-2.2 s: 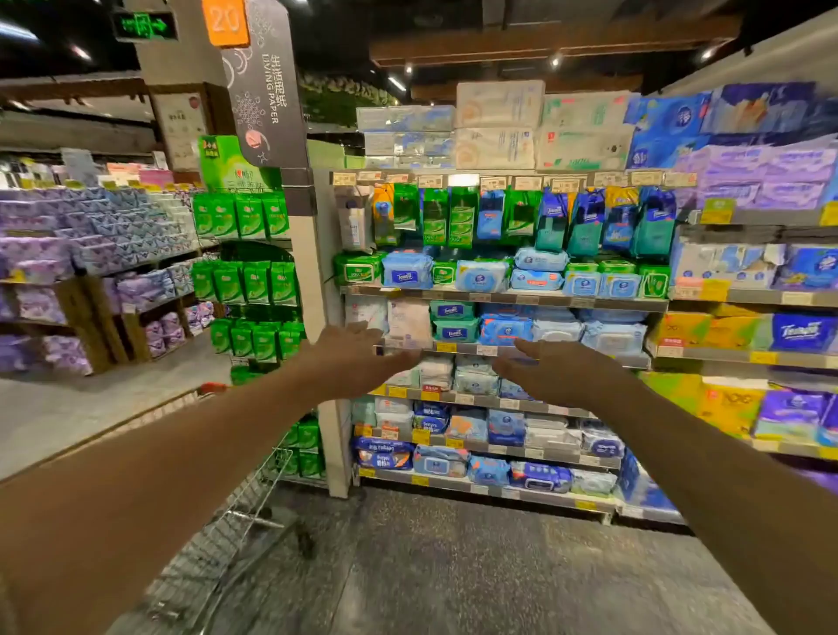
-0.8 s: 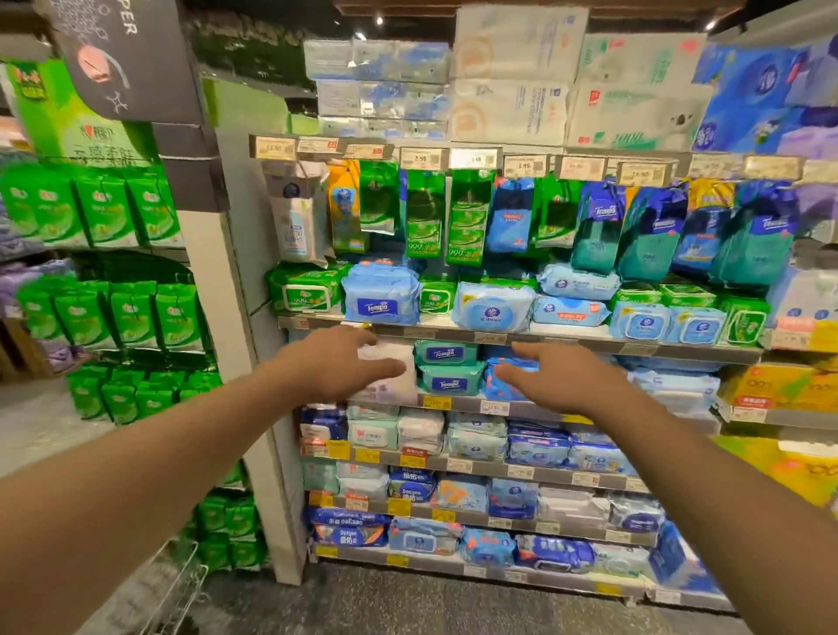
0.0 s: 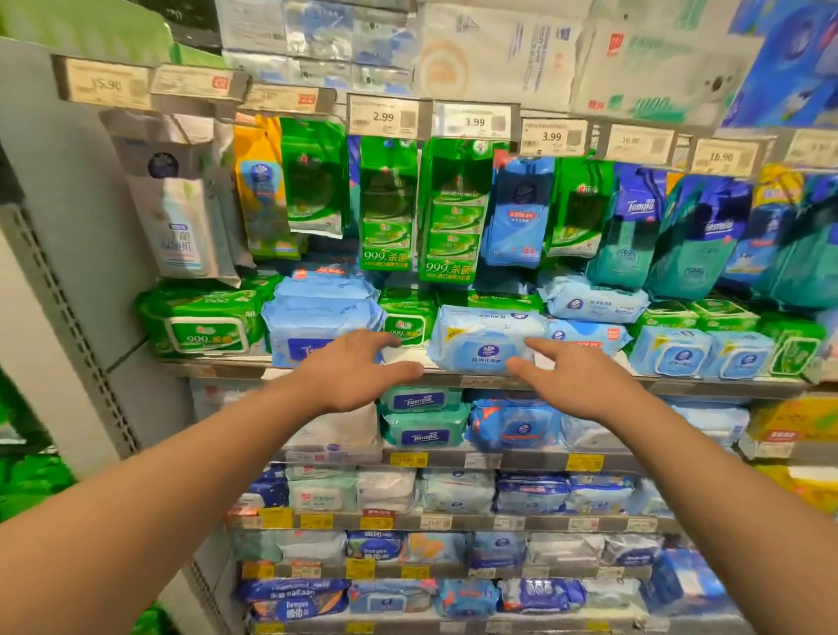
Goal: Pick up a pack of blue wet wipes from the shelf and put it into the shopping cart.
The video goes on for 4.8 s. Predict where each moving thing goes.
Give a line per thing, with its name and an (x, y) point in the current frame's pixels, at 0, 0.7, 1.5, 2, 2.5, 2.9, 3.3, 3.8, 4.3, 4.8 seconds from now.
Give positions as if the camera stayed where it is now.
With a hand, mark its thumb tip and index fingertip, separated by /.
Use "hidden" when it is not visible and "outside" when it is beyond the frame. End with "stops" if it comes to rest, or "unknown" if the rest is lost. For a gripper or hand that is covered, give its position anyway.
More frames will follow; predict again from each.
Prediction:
light blue Vinda wipes pack stacked with a green pack: (487, 339) (487, 339) (492, 328) (498, 331) (506, 330) (426, 354) (117, 516) outside outside outside
left hand: (423, 363)/(399, 338) (470, 305)/(443, 296) (475, 311)/(473, 316) (481, 308)/(457, 307) (497, 308)/(450, 307) (388, 351)/(354, 333) outside unknown
right hand: (507, 357)/(524, 336) (543, 311)/(550, 306) (523, 305)/(539, 300) (527, 307)/(539, 299) (543, 298)/(542, 299) (464, 311)/(453, 307) (198, 415)/(192, 416) outside outside outside

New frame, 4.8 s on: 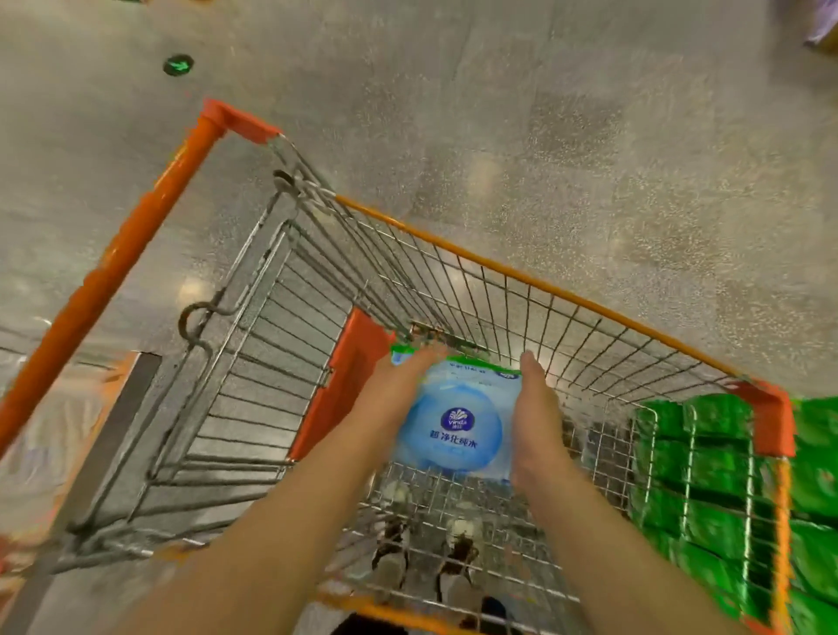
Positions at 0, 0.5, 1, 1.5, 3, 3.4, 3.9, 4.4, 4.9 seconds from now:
light blue Vinda wipes pack stacked with a green pack: (454, 415) (443, 374) (448, 362) (446, 364) outside hidden hidden hidden hidden
left hand: (451, 352)/(430, 363) (445, 360)/(434, 352) (443, 336)/(419, 339) (433, 334)/(409, 340) unknown
right hand: (523, 349)/(489, 382) (486, 333)/(474, 360) (459, 346)/(474, 357) (463, 352)/(473, 362) unknown

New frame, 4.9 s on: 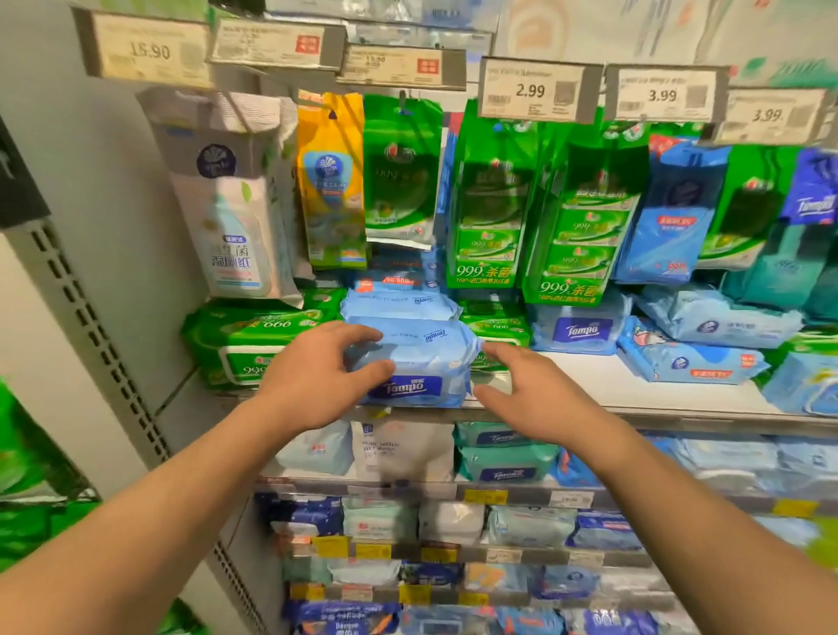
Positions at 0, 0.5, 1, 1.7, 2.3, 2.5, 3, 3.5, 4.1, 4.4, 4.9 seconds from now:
stack of blue Tempo wipes packs: (410, 351) (410, 351) (400, 352) (405, 353) (405, 353) (407, 354) (420, 350) (435, 359) (283, 463) outside hidden
left hand: (393, 362)/(379, 337) (365, 358)/(337, 343) (393, 344)/(374, 328) (376, 337)/(378, 322) (382, 326)/(379, 325) (373, 323)/(385, 324) (385, 317)/(399, 323) (403, 327)/(411, 326) (192, 454)/(206, 422) outside unknown
right hand: (474, 387)/(483, 340) (459, 336)/(477, 307) (436, 314)/(455, 298) (475, 340)/(461, 354) (462, 314)/(446, 318) (460, 313)/(448, 316) (474, 317)/(449, 318) (497, 319)/(466, 321) (380, 376)/(322, 382) (29, 563)/outside outside

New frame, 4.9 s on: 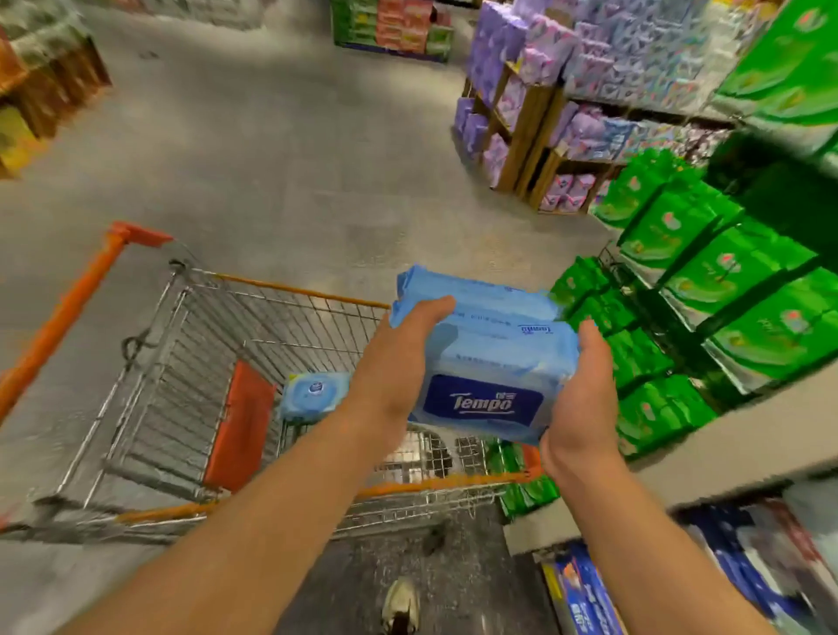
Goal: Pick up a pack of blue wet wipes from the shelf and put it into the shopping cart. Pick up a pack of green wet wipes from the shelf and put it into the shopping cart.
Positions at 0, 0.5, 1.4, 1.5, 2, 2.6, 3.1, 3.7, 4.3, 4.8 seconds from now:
stack of blue Tempo wipes packs: (484, 359) (423, 357) (406, 401) (403, 401) (398, 394) (391, 390) stops
left hand: (447, 300)/(453, 308) (403, 304)/(403, 319) (397, 377)/(388, 381) (395, 377)/(387, 383) (386, 372)/(382, 390) (380, 365)/(368, 377) (390, 346)/(368, 343) (416, 303)/(391, 274) (523, 317)/(530, 268) (821, 521)/(834, 437)
right hand: (574, 326)/(521, 321) (471, 314)/(446, 324) (433, 366)/(420, 384) (424, 362)/(414, 382) (397, 373)/(406, 384) (401, 378)/(409, 389) (426, 362)/(438, 355) (453, 317)/(459, 293) (577, 341)/(610, 311) outside

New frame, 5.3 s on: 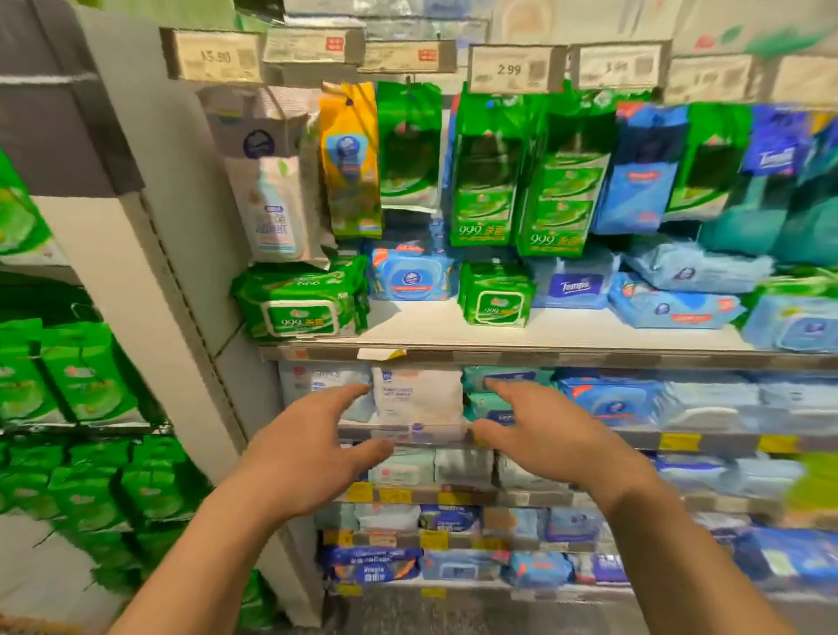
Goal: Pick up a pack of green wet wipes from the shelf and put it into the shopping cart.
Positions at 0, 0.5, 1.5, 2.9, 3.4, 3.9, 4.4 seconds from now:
stack of small green wipes packs with white-rimmed lids: (498, 295) (498, 295) (498, 295) (466, 305) (348, 385) outside outside
left hand: (398, 431)/(374, 368) (462, 379)/(440, 336) (478, 313)/(446, 280) (470, 316)/(422, 298) (352, 395)/(315, 391) outside outside
right hand: (476, 418)/(483, 381) (538, 384)/(544, 355) (512, 314)/(539, 286) (479, 318)/(471, 295) (356, 382)/(341, 368) outside/(52, 602) outside

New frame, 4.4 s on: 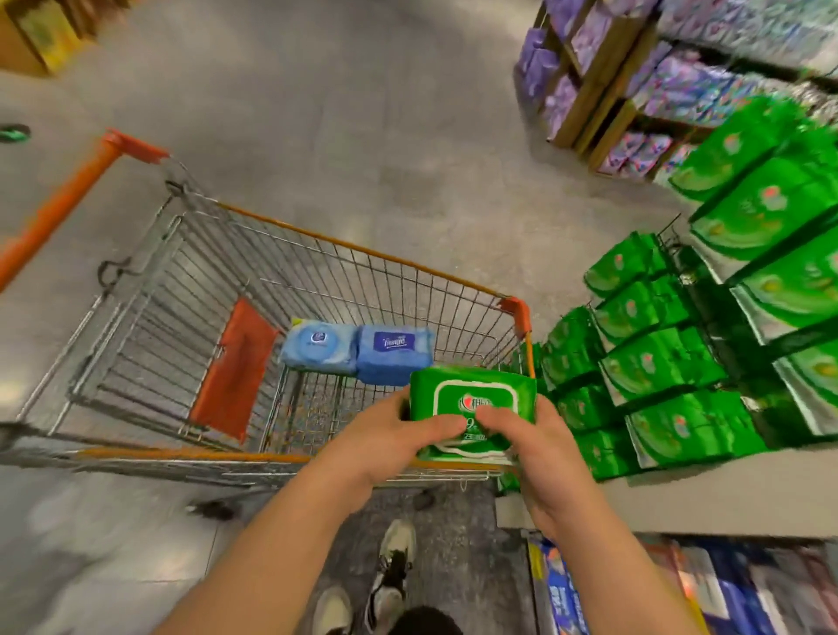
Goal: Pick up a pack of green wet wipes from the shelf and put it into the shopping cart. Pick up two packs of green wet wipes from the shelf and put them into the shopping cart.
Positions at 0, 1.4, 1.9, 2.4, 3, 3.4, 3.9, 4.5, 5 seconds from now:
stack of small green wipes packs with white-rimmed lids: (473, 415) (465, 358) (454, 355) stops
left hand: (471, 424)/(457, 399) (463, 358)/(447, 356) (449, 356)/(434, 357) (452, 354)/(430, 360) (458, 331)/(467, 334) (478, 259)/(451, 250) (510, 191)/(488, 146) (613, 233)/(615, 162) outside
right hand: (473, 416)/(486, 393) (460, 355)/(471, 358) (449, 342)/(473, 361) (447, 344)/(469, 360) (482, 332)/(489, 341) (509, 279)/(519, 266) (557, 217)/(572, 189) (683, 289)/(743, 251) outside

